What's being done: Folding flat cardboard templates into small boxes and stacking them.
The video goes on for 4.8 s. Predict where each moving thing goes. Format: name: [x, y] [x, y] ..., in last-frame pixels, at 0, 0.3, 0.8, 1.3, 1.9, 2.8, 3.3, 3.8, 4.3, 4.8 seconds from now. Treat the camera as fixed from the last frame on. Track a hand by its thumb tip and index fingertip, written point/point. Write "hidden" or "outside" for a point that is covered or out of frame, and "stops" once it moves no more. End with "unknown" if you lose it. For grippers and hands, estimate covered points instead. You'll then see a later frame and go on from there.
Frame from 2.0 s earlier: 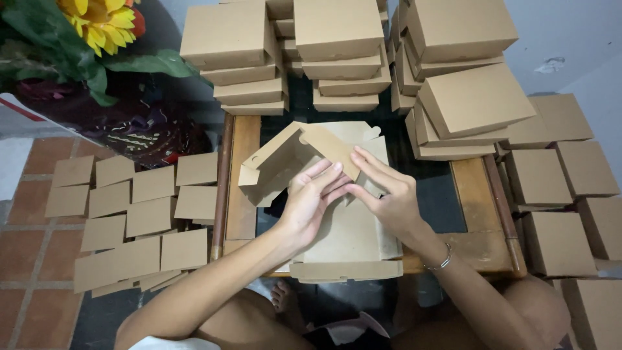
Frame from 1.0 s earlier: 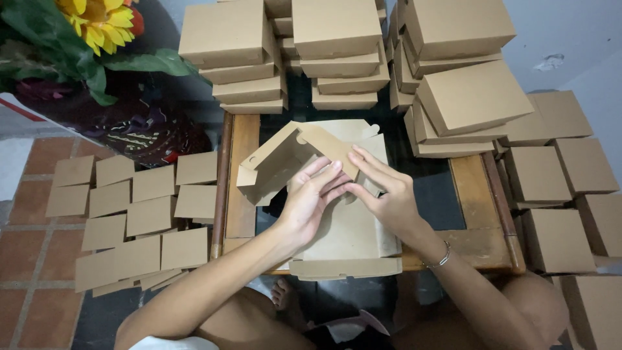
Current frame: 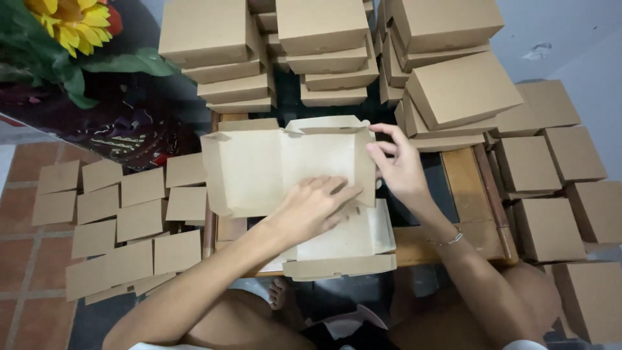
partly folded brown cardboard box: [290, 169] [275, 190] [271, 194] [278, 196] [295, 193] [316, 183] [297, 161] [298, 158] [321, 165] [325, 165]
left hand: [341, 220]/[358, 190] [327, 185]/[335, 184] [328, 186]/[330, 176] [329, 181]/[331, 185] [333, 168]/[343, 161] [338, 174]/[335, 171] [337, 182]/[342, 186] [344, 184]/[351, 189] [343, 180]/[356, 166] [340, 178]/[352, 161]
right hand: [372, 146]/[372, 127] [376, 144]/[371, 125] [350, 173]/[339, 166] [358, 164]/[350, 163] [353, 162]/[346, 147] [344, 174]/[350, 155] [343, 188]/[353, 160] [346, 189]/[355, 164] [348, 175]/[362, 173] [357, 169]/[369, 169]

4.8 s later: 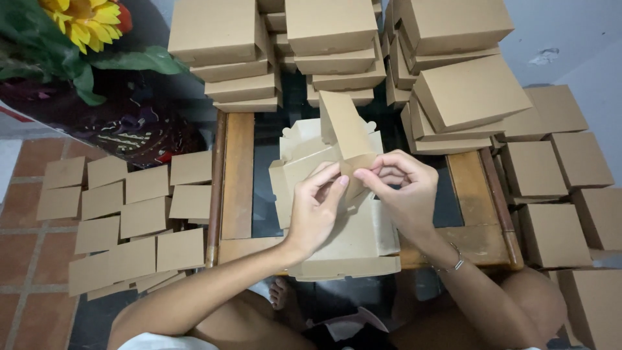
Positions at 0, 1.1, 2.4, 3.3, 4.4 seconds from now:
partly folded brown cardboard box: [328, 165] [330, 166] [319, 185] [322, 186] [317, 184]
left hand: [343, 179]/[355, 161] [344, 178]/[354, 163] [349, 192]/[355, 185] [344, 187]/[349, 179] [349, 192]/[357, 185]
right hand: [360, 170]/[372, 170] [365, 168]/[377, 168] [357, 185]/[363, 183] [360, 177]/[359, 174] [358, 182]/[360, 177]

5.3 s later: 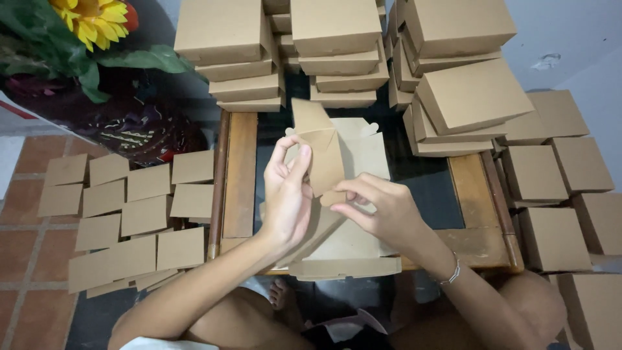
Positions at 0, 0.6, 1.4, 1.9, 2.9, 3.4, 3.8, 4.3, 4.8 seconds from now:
partly folded brown cardboard box: [317, 175] [325, 168] [334, 145] [333, 150] [339, 141] [340, 136] [339, 135] [338, 175] [339, 176]
left hand: [304, 148]/[304, 139] [322, 165]/[322, 157] [348, 176]/[356, 191] [338, 182]/[343, 175] [344, 174]/[350, 180] [344, 174]/[349, 181] [345, 176]/[351, 178] [340, 173]/[350, 175] [344, 174]/[359, 174]
right hand: [334, 207]/[335, 191] [346, 216]/[349, 189] [363, 185]/[364, 172] [360, 182]/[370, 171] [362, 175]/[379, 172] [367, 171]/[385, 173] [371, 171]/[388, 171] [378, 162]/[382, 148] [367, 171]/[361, 151]

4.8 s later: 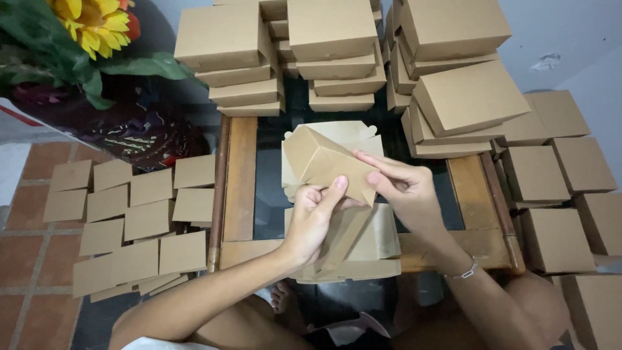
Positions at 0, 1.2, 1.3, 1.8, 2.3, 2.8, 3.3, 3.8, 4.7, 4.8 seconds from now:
partly folded brown cardboard box: [338, 180] [344, 179] [344, 179] [343, 176] [344, 176] [346, 176] [347, 171] [342, 171] [352, 159] [349, 159]
left hand: [343, 178]/[358, 178] [347, 186]/[354, 192] [347, 188]/[354, 192] [357, 194]/[354, 203] [344, 182]/[352, 200] [359, 185]/[359, 209] [361, 189]/[363, 209] [369, 218]/[371, 221] [323, 223]/[361, 194] [323, 212]/[367, 183]
right hand: [366, 174]/[360, 155] [366, 218]/[363, 145] [363, 216]/[364, 145] [364, 201]/[360, 149] [364, 195]/[364, 150] [366, 197]/[362, 151] [352, 210]/[359, 147] [453, 171]/[391, 141] [407, 151]/[395, 127] [406, 150]/[396, 126]

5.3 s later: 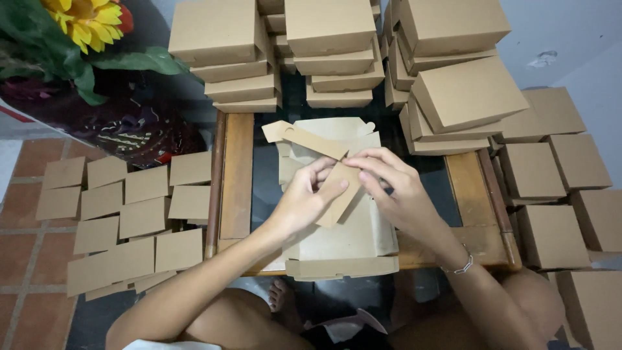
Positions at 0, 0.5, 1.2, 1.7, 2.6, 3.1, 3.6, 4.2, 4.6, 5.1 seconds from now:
partly folded brown cardboard box: [321, 170] [331, 166] [334, 164] [332, 164] [313, 166] [290, 178] [313, 172] [322, 168] [324, 168] [325, 173]
left hand: [347, 185]/[348, 165] [349, 189]/[351, 164] [344, 183]/[347, 159] [338, 179]/[341, 162] [342, 189]/[345, 174] [339, 209]/[341, 192] [346, 200]/[352, 191] [349, 192]/[353, 188] [353, 199]/[354, 183] [354, 201]/[355, 179]
right hand: [362, 171]/[346, 159] [364, 170]/[354, 149] [358, 173]/[361, 143] [355, 176]/[355, 147] [362, 167]/[371, 166] [354, 188]/[361, 165] [361, 177]/[374, 169] [364, 172]/[376, 166] [369, 171]/[381, 165] [369, 174]/[381, 168]

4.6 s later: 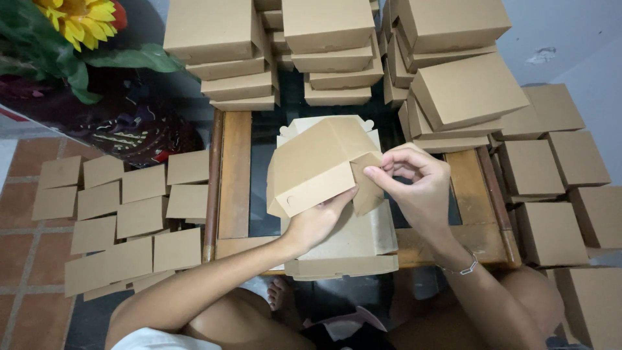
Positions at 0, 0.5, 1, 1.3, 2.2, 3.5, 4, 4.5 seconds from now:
partly folded brown cardboard box: [323, 167] [323, 172] [323, 176] [318, 166] [317, 174] [310, 172] stops
left hand: [352, 198]/[352, 183] [353, 201]/[353, 179] [358, 203]/[352, 184] [342, 199]/[347, 182] [340, 181]/[350, 181] [335, 181]/[346, 176] [342, 187]/[350, 175] [350, 191]/[355, 191]
right hand: [368, 171]/[379, 164] [368, 173]/[379, 167] [369, 175]/[379, 169] [362, 171]/[380, 139] [363, 175]/[367, 164] [360, 180]/[361, 164] [362, 183]/[363, 164] [360, 180]/[365, 168]

